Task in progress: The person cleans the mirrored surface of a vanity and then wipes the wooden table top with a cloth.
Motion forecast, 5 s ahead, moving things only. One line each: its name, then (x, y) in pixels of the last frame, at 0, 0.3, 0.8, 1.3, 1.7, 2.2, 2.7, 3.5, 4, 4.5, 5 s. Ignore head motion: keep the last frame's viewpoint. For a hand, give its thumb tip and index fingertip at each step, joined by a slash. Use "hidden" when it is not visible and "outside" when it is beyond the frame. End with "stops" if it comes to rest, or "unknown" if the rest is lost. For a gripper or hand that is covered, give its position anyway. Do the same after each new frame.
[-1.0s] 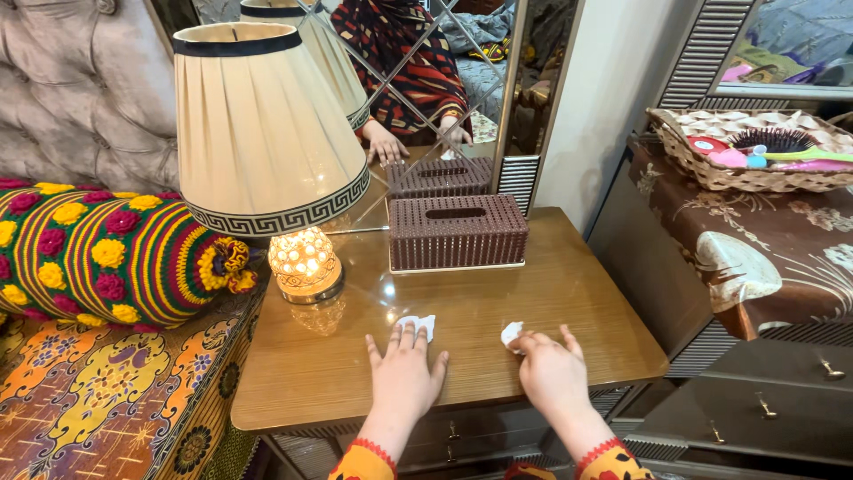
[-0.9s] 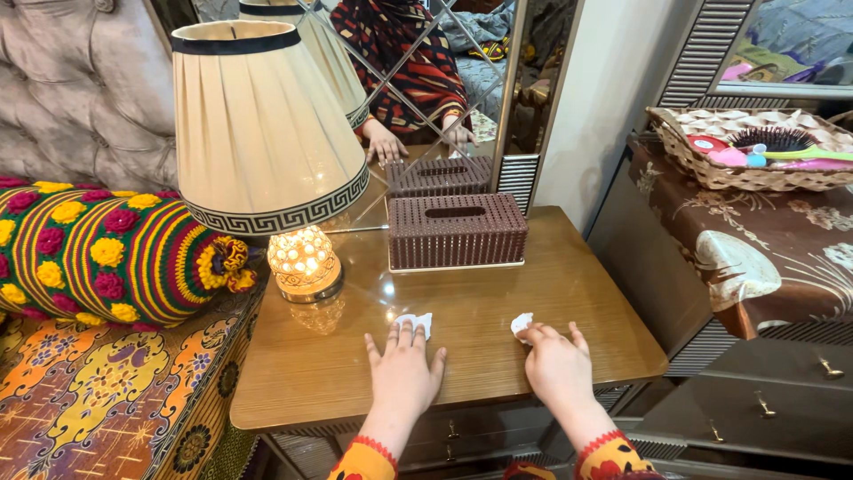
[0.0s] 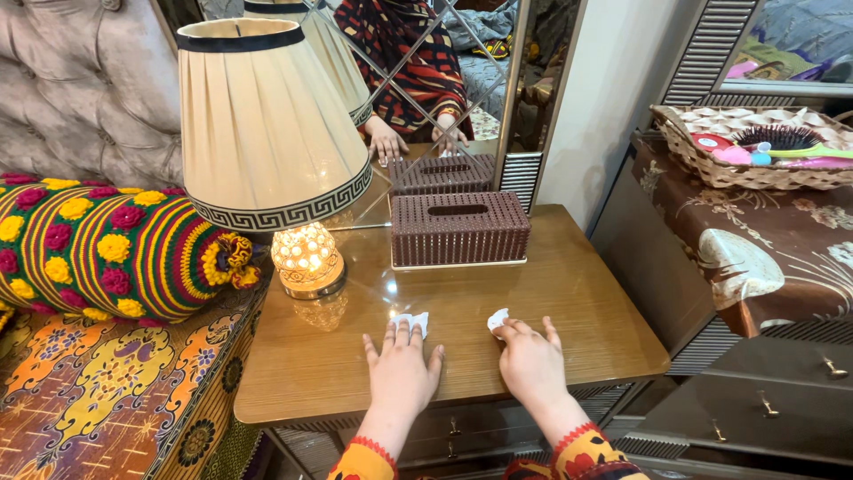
white tissue piece: (409, 324) (410, 326) (407, 324) (390, 331) (373, 332) (380, 329) (367, 326) (333, 327) (301, 327) (301, 263) (288, 245)
crumpled white tissue: (498, 320) (489, 327) (492, 321) (504, 325) (478, 329) (473, 321) (479, 316) (456, 314) (434, 308) (384, 329) (357, 313)
left hand: (440, 350)/(413, 325) (437, 351)/(411, 326) (436, 346)/(410, 324) (417, 352)/(392, 331) (401, 351)/(377, 331) (407, 348)/(384, 329) (397, 345)/(371, 327) (363, 342)/(336, 327) (302, 346)/(303, 338) (294, 280)/(297, 267) (295, 262)/(289, 244)
right hand: (512, 344)/(499, 331) (505, 350)/(488, 338) (505, 343)/(492, 331) (517, 346)/(504, 333) (494, 353)/(479, 339) (488, 342)/(475, 330) (489, 336)/(478, 326) (466, 339)/(455, 321) (442, 330)/(431, 314) (405, 350)/(389, 338) (367, 335)/(361, 321)

